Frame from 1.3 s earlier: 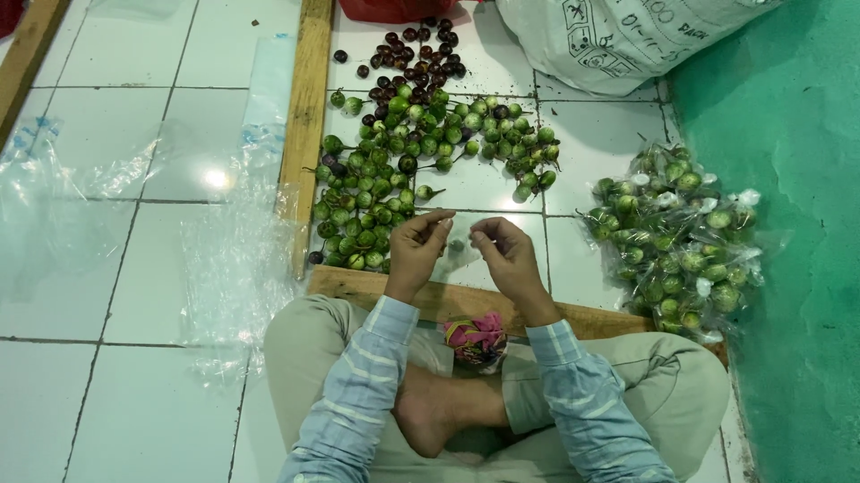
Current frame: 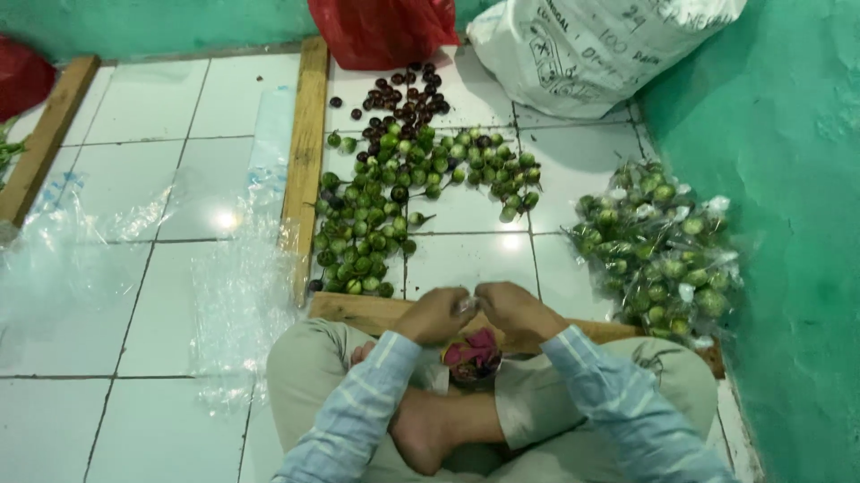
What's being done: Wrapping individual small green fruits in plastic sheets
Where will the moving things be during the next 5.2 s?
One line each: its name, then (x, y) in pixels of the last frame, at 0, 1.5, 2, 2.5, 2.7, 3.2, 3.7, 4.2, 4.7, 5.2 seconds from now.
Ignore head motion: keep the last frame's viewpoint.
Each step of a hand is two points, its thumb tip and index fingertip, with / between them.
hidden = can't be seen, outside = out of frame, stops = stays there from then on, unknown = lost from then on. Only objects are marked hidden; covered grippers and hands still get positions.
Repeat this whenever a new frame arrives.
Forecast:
small clear bag of green fruits: (465, 307) (479, 279) (487, 274) (484, 271) (525, 247) (634, 224) (738, 241) stops
pink cloth with yellow trim: (472, 353) (472, 353) (472, 353) (472, 353) (472, 353) hidden hidden hidden (480, 352) (479, 315)
left hand: (472, 314)/(467, 312) (480, 273)/(484, 267) (484, 269)/(485, 269) (465, 244)/(468, 247) (510, 248)/(507, 235) (614, 223)/(618, 212) (728, 247)/(731, 232) (638, 262)/(634, 253) (494, 345)/(490, 327) (480, 297)/(476, 280)
right hand: (481, 301)/(479, 305) (483, 289)/(475, 258) (498, 275)/(494, 252) (494, 288)/(494, 266) (532, 256)/(534, 242) (639, 239)/(651, 230) (739, 253)/(750, 252) (696, 238)/(716, 230) (486, 311)/(494, 293) (460, 281)/(465, 280)

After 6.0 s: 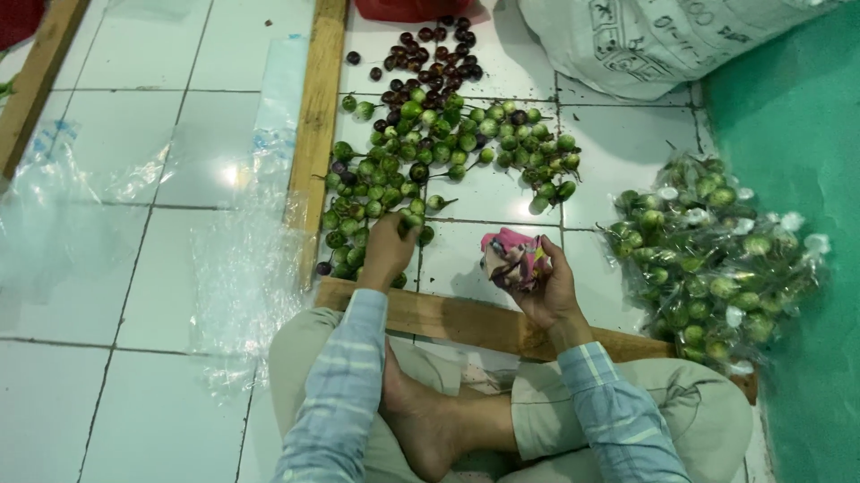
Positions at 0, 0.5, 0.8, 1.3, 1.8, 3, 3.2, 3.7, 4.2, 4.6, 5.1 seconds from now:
pink cloth with yellow trim: (515, 260) (509, 265) (530, 265) (519, 266) (525, 267) (518, 269) (530, 263) (545, 255) (510, 272) (509, 266) (500, 267)
small green fruit with stem: (408, 221) (459, 254) (501, 282) (496, 272) (492, 263) (486, 266) (485, 267) (500, 277) (488, 277) stops
left hand: (419, 231)/(411, 223) (502, 287)/(501, 270) (518, 290)/(514, 271) (507, 281)/(506, 259) (494, 260)/(495, 252) (494, 266)/(502, 262) (505, 276)/(494, 244) (502, 277)/(502, 257) (495, 269)/(497, 269) (489, 265)/(489, 266) (487, 268)/(485, 268)
right hand: (538, 233)/(513, 241) (489, 276)/(493, 266) (529, 253)/(518, 288) (491, 282)/(503, 262) (517, 259)/(508, 266) (508, 270)/(511, 266) (516, 261)/(516, 250) (555, 243)/(549, 255) (497, 268)/(509, 273) (486, 283)/(506, 249) (487, 280)/(495, 262)

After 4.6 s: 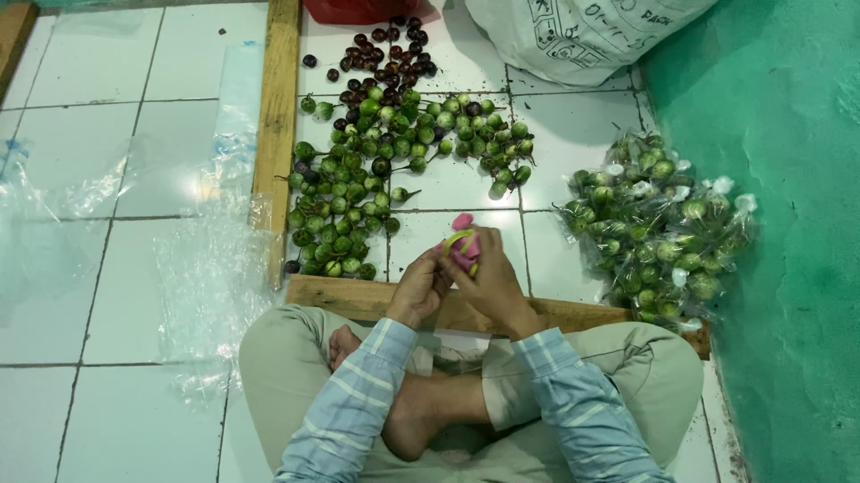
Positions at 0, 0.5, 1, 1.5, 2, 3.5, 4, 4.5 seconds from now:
pink cloth with yellow trim: (464, 244) (457, 247) (470, 243) (471, 251) (489, 233) (490, 227) (493, 220) (479, 232)
small green fruit with stem: (449, 258) (449, 257) (448, 256) (448, 268) hidden (448, 231) stops
small green fruit with stem: hidden hidden hidden hidden hidden hidden (436, 213) (452, 247)
left hand: (449, 248)/(450, 249) (448, 251)/(445, 251) (448, 244)/(452, 243) (463, 271)/(462, 263) (460, 256)/(458, 258) (358, 193)/(347, 192) (444, 225)/(436, 201) (472, 260)/(467, 243)
right hand: (442, 262)/(460, 228) (445, 259)/(451, 242) (457, 244)/(462, 246) (455, 252)/(465, 256) (476, 235)/(481, 238) (477, 227)/(481, 226) (492, 209)/(494, 206) (454, 231)/(458, 236)

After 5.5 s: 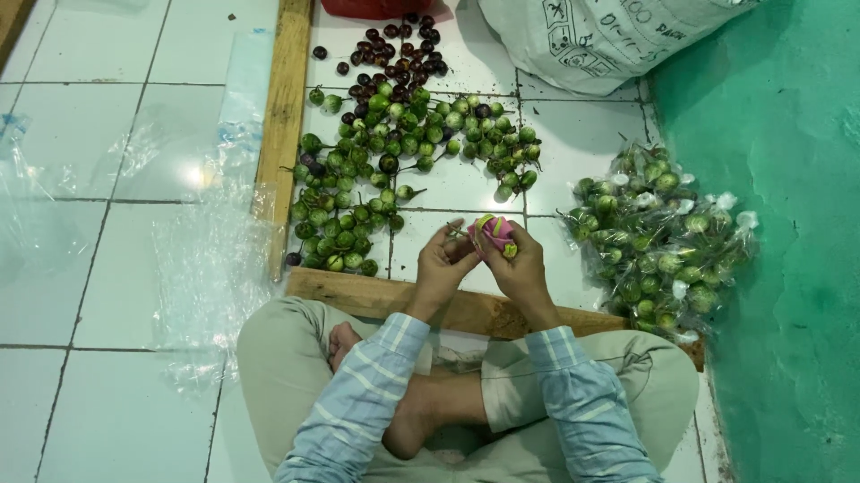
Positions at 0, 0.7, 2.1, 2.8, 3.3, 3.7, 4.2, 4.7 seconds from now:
pink cloth with yellow trim: (494, 236) (485, 234) (487, 238) (507, 231) (477, 237) (495, 237) (541, 219) (530, 222)
small green fruit with stem: (458, 248) (458, 252) hidden (477, 244) (471, 250) (466, 255) (464, 263) (466, 268)
left hand: (485, 254)/(463, 219) (479, 257)/(472, 242) (467, 241)/(472, 237) (465, 237)/(473, 240) (471, 244)/(469, 245) (490, 262)/(481, 246) (469, 269)/(457, 254) (465, 275)/(456, 259)
right hand: (475, 233)/(482, 234) (461, 245)/(477, 227) (486, 233)/(484, 218) (506, 226)/(499, 235) (472, 247)/(478, 236) (469, 246)/(483, 240) (532, 214)/(538, 221) (516, 227)/(527, 219)

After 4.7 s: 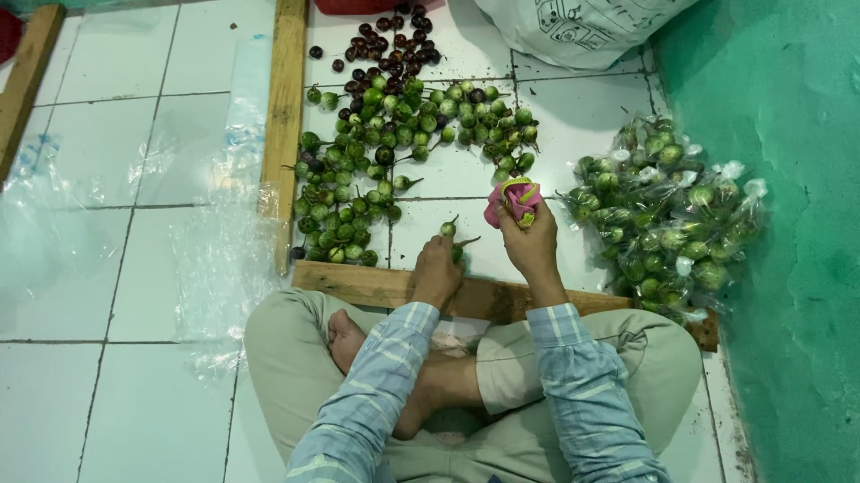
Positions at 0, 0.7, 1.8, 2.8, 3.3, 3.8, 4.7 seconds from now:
pink cloth with yellow trim: (513, 203) (505, 209) (482, 222) (482, 228) (470, 232) (488, 224) (510, 211)
small green fruit with stem: (402, 182) (403, 181) hidden hidden hidden hidden (463, 231)
left hand: (460, 260)/(451, 245) (409, 195)/(403, 177) (460, 225)/(460, 214) (458, 224)/(459, 232) (448, 227)/(448, 235) (474, 242)/(464, 214) (469, 240)/(461, 208)
right hand: (499, 208)/(510, 200) (480, 212)/(492, 204) (458, 216)/(459, 218) (461, 217)/(461, 228) (437, 233)/(455, 225) (473, 214)/(474, 231) (492, 203)/(493, 211)

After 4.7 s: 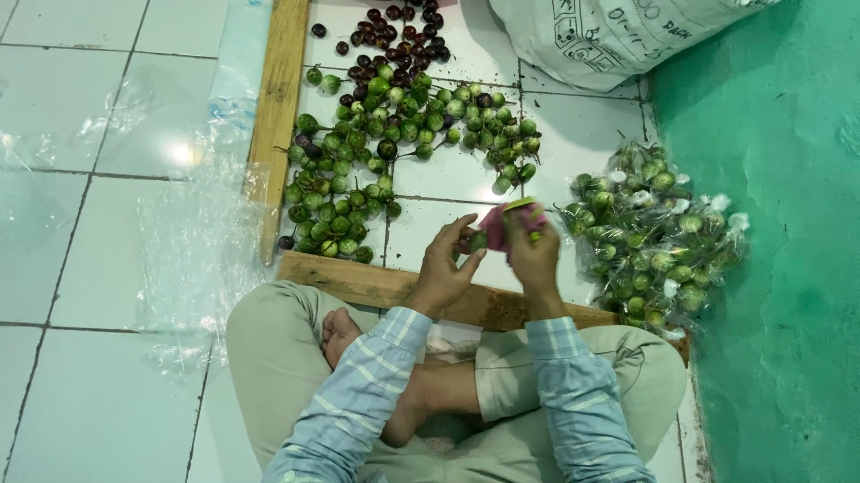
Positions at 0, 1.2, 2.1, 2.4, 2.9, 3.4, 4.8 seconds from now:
pink cloth with yellow trim: (512, 223) (467, 265) (453, 285) (458, 283) (452, 290) stops
small green fruit with stem: (476, 240) (434, 236) (461, 240) (460, 240) (453, 244) (453, 244) hidden
empty clear plastic bag: hidden hidden hidden hidden (254, 235) (250, 243) (356, 217)
left hand: (480, 250)/(475, 216) (456, 235)/(446, 225) (467, 243)/(462, 230) (459, 244)/(457, 232) (300, 236)/(295, 238) (254, 256)/(248, 255) (337, 246)/(338, 247)
right hand: (508, 215)/(506, 223) (463, 284)/(469, 271) (456, 303)/(464, 273) (446, 294)/(468, 263) (366, 270)/(377, 259) (250, 256)/(259, 251) (382, 214)/(374, 211)

